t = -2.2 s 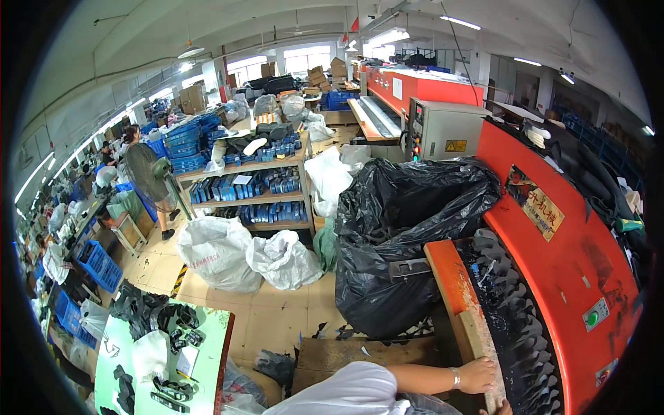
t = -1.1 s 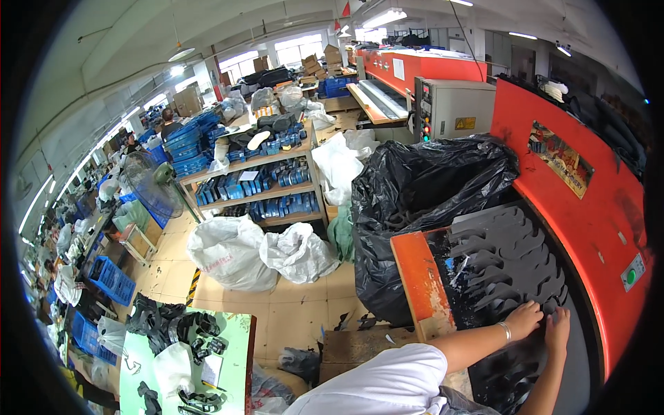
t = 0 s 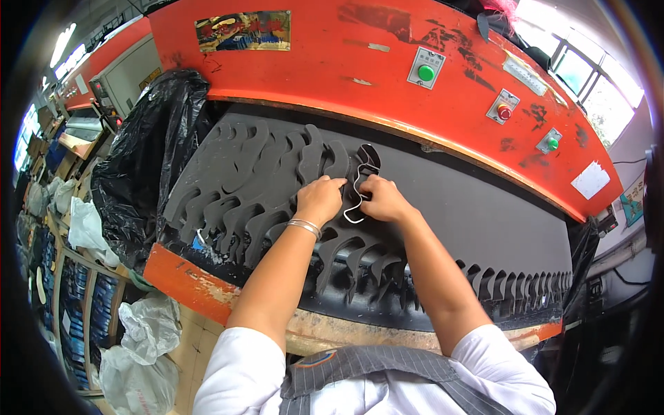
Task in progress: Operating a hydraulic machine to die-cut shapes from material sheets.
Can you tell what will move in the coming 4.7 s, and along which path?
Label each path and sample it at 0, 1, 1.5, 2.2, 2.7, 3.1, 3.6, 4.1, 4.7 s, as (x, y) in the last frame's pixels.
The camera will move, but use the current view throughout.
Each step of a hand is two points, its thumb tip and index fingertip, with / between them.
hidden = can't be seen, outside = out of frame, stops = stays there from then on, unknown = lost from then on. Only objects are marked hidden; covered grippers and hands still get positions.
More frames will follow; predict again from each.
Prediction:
wavy metal cutting die: (361, 184) (365, 154) hidden hidden hidden hidden hidden hidden (380, 181)
sliding press table with orange front edge: (353, 265) (386, 213) (432, 184) (340, 226) (362, 248) (365, 276) (294, 324) stops
dark gray material sheet: (384, 218) (389, 189) (404, 196) stops
left hand: (334, 189)/(343, 181) (350, 140)/(350, 133) (458, 93)/(439, 103) (376, 265)/(372, 258) (390, 259)/(379, 254) (381, 270)/(366, 262) (400, 229)/(389, 217) (365, 219)/(359, 200) (358, 181)/(368, 171)
right hand: (363, 208)/(358, 197) (400, 189)/(417, 145) (567, 138)/(577, 143) (374, 266)/(369, 234) (441, 287)/(453, 266) (446, 287)/(457, 278) (401, 198)/(397, 182) (365, 205)/(365, 198) (383, 200)/(380, 189)

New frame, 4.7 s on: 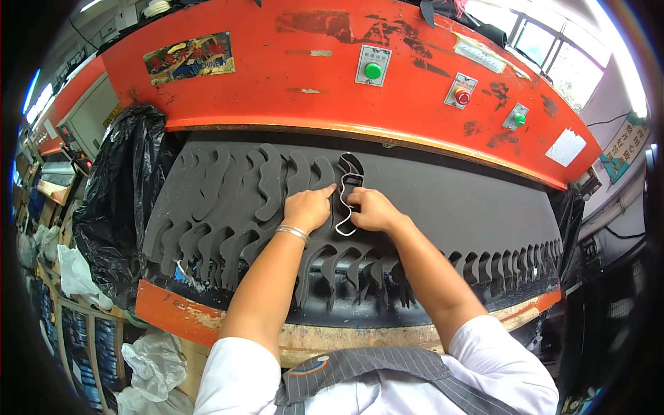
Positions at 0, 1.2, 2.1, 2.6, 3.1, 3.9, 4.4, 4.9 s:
wavy metal cutting die: (350, 193) (335, 175) (335, 175) (335, 175) (335, 175) (359, 176) (379, 194) (380, 195)
sliding press table with orange front edge: (353, 270) (353, 270) (353, 270) (383, 224) (377, 251) (397, 263) (397, 263) (407, 263)
dark gray material sheet: (368, 207) (368, 207) (368, 207) (368, 207) (368, 207) (368, 207) (368, 207) (388, 216)
left hand: (323, 200)/(333, 187) (418, 83)/(406, 92) (404, 310)/(398, 300) (429, 298)/(416, 296) (411, 309)/(395, 312) (369, 225)/(355, 191) (354, 202)/(361, 189) (354, 201)/(360, 188)
right hand: (353, 217)/(349, 205) (555, 122)/(564, 123) (411, 341)/(388, 325) (454, 303)/(464, 282) (443, 323)/(443, 303) (373, 191)/(365, 188) (381, 233)/(383, 192) (370, 241)/(381, 199)

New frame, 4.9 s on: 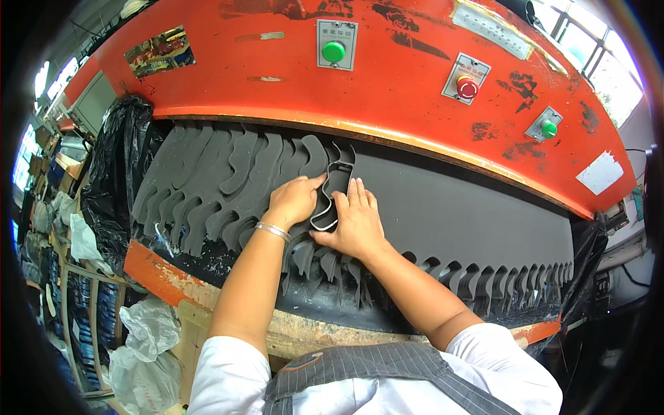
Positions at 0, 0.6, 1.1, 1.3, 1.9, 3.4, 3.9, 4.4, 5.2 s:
wavy metal cutting die: (335, 187) (340, 164) hidden hidden hidden (439, 161) (417, 211) (427, 200) (427, 200)
sliding press table with orange front edge: (348, 265) (433, 231) (433, 231) (433, 231) (450, 260) (394, 292) (394, 292) (398, 295) (381, 253)
dark gray material sheet: (358, 207) (422, 209) (422, 209) (422, 209) (422, 209) (422, 209) (422, 209) (409, 236) (434, 210)
left hand: (312, 189)/(323, 176) (364, 77)/(349, 87) (370, 274)/(366, 254) (338, 296)/(335, 275) (332, 282)/(323, 254) (366, 219)/(377, 192) (373, 215)/(384, 193) (337, 206)/(339, 187) (441, 298)/(432, 297)
right hand: (319, 234)/(337, 191) (569, 121)/(584, 123) (302, 298)/(297, 267) (278, 317)/(272, 288) (398, 287)/(411, 263) (425, 180)/(416, 176) (382, 268)/(402, 215) (397, 234)/(421, 170) (575, 119)/(594, 113)

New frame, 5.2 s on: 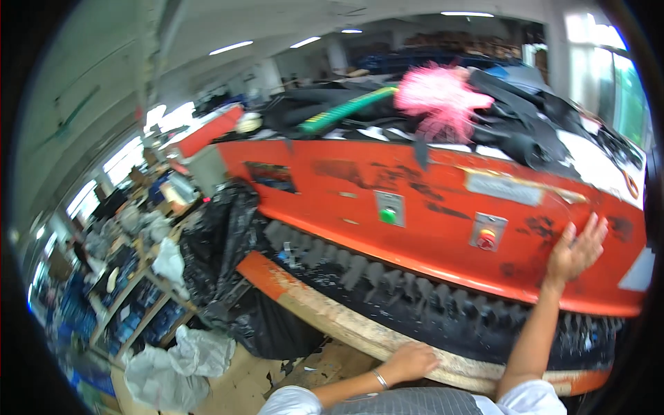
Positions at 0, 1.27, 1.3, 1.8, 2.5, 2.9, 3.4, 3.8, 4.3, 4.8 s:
wavy metal cutting die: (407, 281) (407, 281) (407, 281) (416, 269) (435, 280) (432, 282) (436, 263) stops
sliding press table with orange front edge: (405, 316) (422, 317) (427, 317) (415, 334) (415, 334) (415, 334) (415, 334) (415, 334) (452, 309) (485, 303)
left hand: (435, 360)/(431, 359) (420, 354)/(411, 348) (419, 357)/(409, 349) (406, 300)/(398, 294) (422, 282)/(430, 272) (414, 286)/(427, 276) (391, 200)/(388, 209) (406, 237)/(396, 250) (398, 356)/(406, 344) (411, 328)/(408, 314)
right hand: (573, 223)/(595, 212) (440, 376)/(454, 364) (438, 379)/(451, 366) (414, 284)/(420, 275) (434, 296)/(435, 288) (409, 317)/(434, 291) (555, 227)/(582, 210) (543, 233)/(565, 220) (387, 358)/(397, 336) (445, 353)/(463, 336)

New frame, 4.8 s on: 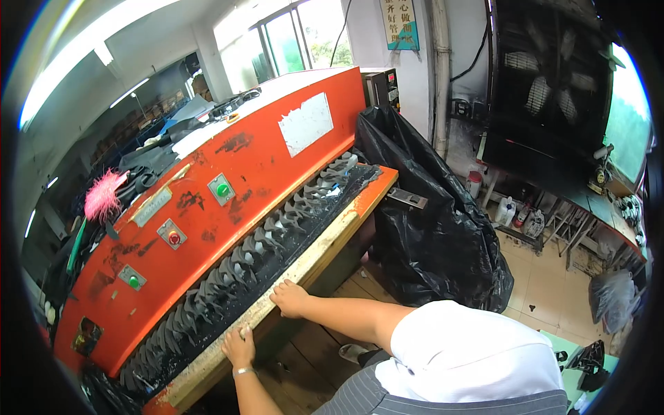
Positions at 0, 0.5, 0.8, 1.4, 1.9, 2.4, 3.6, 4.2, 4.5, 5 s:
wavy metal cutting die: (197, 289) (197, 289) (197, 289) (185, 265) (202, 279) (201, 273) hidden hidden hidden hidden
sliding press table with orange front edge: (265, 272) (251, 305) (240, 315) (240, 315) (240, 315) (242, 311) (226, 338) (239, 333) (243, 314) (234, 330)
dark gray material sheet: (249, 254) (249, 254) (249, 254) (249, 254) (249, 254) (236, 288) (220, 316) stops
left hand: (249, 331)/(240, 329) (266, 330)/(261, 336) (219, 302)/(213, 303) (220, 293)/(215, 285) (220, 291)/(221, 282) (217, 287)/(216, 279) (273, 330)/(273, 333) (292, 343)/(273, 334) (312, 359)/(289, 348) outside
right hand: (283, 315)/(275, 298) (302, 316)/(299, 302) (227, 295)/(226, 290) (212, 271)/(212, 271) (237, 306)/(226, 280) (231, 299)/(222, 276) (244, 186)/(247, 167) (285, 336)/(282, 324) (300, 328)/(296, 316) (301, 354)/(292, 336)

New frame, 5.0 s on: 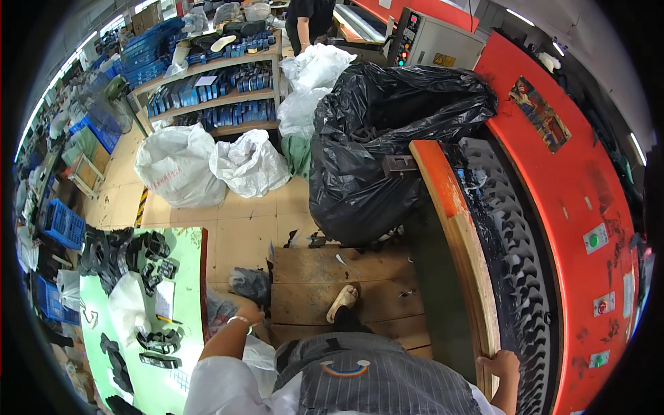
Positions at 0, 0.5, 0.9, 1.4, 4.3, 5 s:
sliding press table with orange front edge: (503, 285) (502, 228) (502, 228) (502, 228) hidden hidden
translucent plastic bag: (302, 112) (302, 112) (302, 112) (302, 112) (359, 202) (329, 195)
left hand: (263, 315)/(257, 312) (306, 236)/(299, 236) (305, 119)/(302, 113) (321, 92)/(323, 91) (302, 161)/(298, 161) (263, 223)/(262, 245)
right hand: (480, 364)/(497, 361) (431, 172)/(440, 152) (401, 149)/(415, 134) (400, 146)/(411, 140) (330, 53)/(327, 57) (364, 166)/(351, 175)

